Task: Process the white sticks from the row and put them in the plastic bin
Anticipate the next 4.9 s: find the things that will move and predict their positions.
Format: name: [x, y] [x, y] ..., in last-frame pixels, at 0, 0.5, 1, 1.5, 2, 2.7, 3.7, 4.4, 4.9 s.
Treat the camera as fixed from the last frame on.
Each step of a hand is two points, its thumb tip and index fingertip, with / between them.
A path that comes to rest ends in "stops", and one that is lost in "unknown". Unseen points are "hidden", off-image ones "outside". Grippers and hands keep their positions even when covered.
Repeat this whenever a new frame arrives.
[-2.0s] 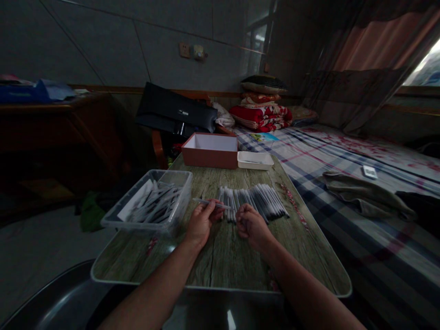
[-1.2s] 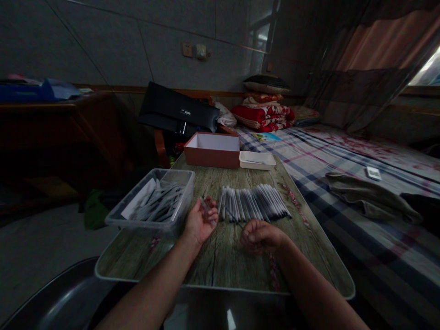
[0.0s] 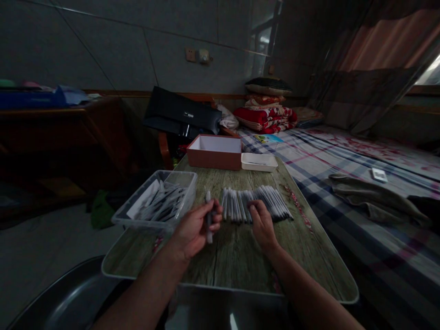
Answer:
white stick with dark tip: [209, 217] [163, 183] hidden hidden hidden hidden hidden hidden hidden
white stick with dark tip: hidden hidden [225, 202] [223, 200] [228, 209] [226, 209] [224, 222] [221, 209] [220, 210]
left hand: [214, 203]/[217, 204] [172, 185]/[175, 179] [227, 211]/[225, 207] [220, 213]/[223, 208] [233, 210]/[236, 211] [230, 209]/[233, 217] [229, 216]/[232, 215] [226, 206]/[228, 209] [226, 206]/[228, 209]
right hand: [252, 206]/[247, 208] [249, 207]/[246, 209] [250, 207]/[246, 209] [245, 213]/[245, 200] [230, 220]/[224, 221] [233, 218]/[227, 222] [242, 207]/[246, 220] [239, 210]/[239, 215] [240, 209]/[240, 222]

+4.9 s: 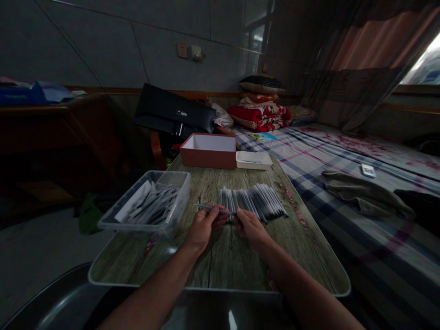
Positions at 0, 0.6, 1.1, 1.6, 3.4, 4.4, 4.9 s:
white stick with dark tip: [215, 210] [215, 210] [215, 209] [214, 211] [226, 249] hidden hidden
left hand: [221, 206]/[223, 209] [220, 206]/[222, 208] [220, 206]/[223, 209] [213, 204]/[217, 208] [233, 228]/[232, 229] [174, 180]/[176, 179] [222, 213]/[224, 210]
right hand: [236, 208]/[236, 221] [235, 212]/[234, 214] [236, 208]/[234, 219] [236, 216]/[234, 218] [225, 232]/[222, 235] [241, 218]/[236, 218] [242, 218]/[236, 218]

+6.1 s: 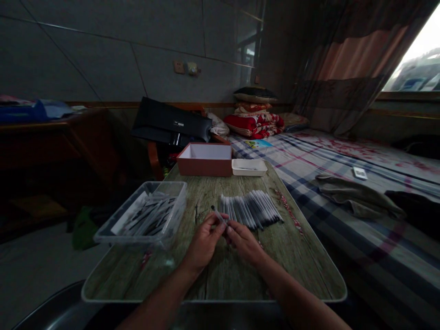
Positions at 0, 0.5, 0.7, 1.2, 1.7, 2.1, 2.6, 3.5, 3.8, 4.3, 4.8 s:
white stick with dark tip: [221, 217] [216, 220] [215, 221] [214, 218] [214, 219] [214, 220] [214, 220] [211, 219] [210, 219] [222, 226] [212, 216]
left hand: [223, 222]/[225, 217] [221, 220]/[224, 226] [223, 221]/[224, 225] [220, 219]/[224, 224] [220, 220]/[224, 224] [220, 220]/[222, 226] [218, 219]/[220, 225] [216, 218]/[218, 225] [211, 216]/[215, 220] [215, 228]/[226, 218] [215, 218]/[215, 217]
right hand: [226, 229]/[223, 237] [224, 229]/[226, 243] [222, 229]/[223, 240] [222, 230]/[220, 242] [222, 232]/[217, 241] [220, 232]/[214, 239] [219, 232]/[217, 241] [219, 231]/[209, 230] [221, 234]/[216, 226] [228, 224]/[229, 236] [228, 221]/[227, 236]

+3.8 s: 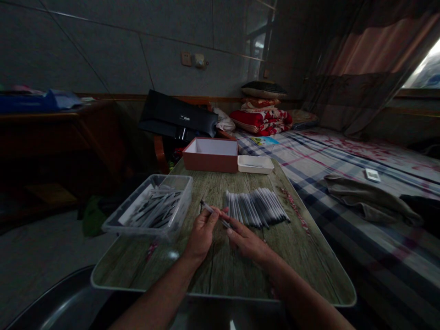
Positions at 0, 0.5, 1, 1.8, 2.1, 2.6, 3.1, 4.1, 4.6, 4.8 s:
white stick with dark tip: [216, 214] [228, 222] [218, 212] [218, 216] stops
left hand: [217, 212]/[221, 216] [221, 224]/[233, 215] [222, 214]/[221, 213] [223, 215]/[219, 214] [222, 215]/[218, 214] [222, 214]/[218, 213] [223, 216]/[219, 214] [211, 212]/[212, 207] [219, 217]/[221, 212] [221, 214]/[222, 220]
right hand: [227, 230]/[221, 222] [235, 221]/[235, 233] [235, 218]/[232, 233] [232, 222]/[236, 225] [235, 218]/[237, 229] [233, 225]/[235, 223] [234, 221]/[233, 221] [234, 245]/[235, 245] [237, 236]/[236, 240] [229, 240]/[227, 240]

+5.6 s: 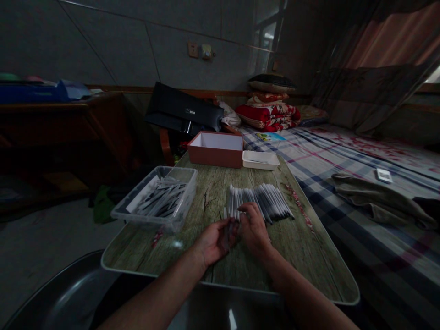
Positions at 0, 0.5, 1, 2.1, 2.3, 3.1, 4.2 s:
white stick with dark tip: [227, 232] [174, 164] hidden hidden hidden hidden hidden
white stick with dark tip: hidden hidden hidden [226, 199] [221, 199] [219, 208] [212, 199]
left hand: [231, 220]/[233, 220] [180, 175]/[182, 172] [176, 177]/[181, 171] [223, 208]/[225, 199] [220, 211]/[220, 200] [225, 207]/[223, 215] [220, 198]/[219, 197]
right hand: [243, 214]/[237, 211] [244, 213]/[238, 213] [243, 212]/[238, 214] [244, 212]/[239, 213] [243, 213]/[239, 214] [225, 234]/[228, 230] [231, 231]/[227, 228]

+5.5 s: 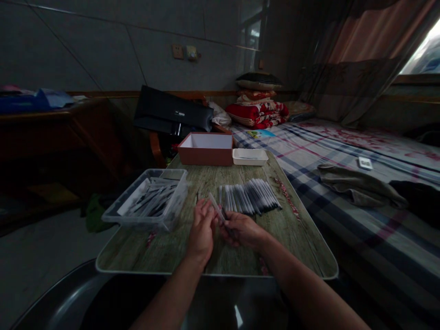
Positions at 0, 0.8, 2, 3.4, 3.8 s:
left hand: [212, 207]/[208, 200] [216, 208]/[219, 210] [215, 205]/[218, 208] [216, 206]/[216, 206] [216, 204]/[218, 205]
right hand: [225, 224]/[220, 223] [220, 220]/[219, 224] [217, 217]/[220, 227] [221, 218]/[214, 218] [221, 219]/[213, 217]

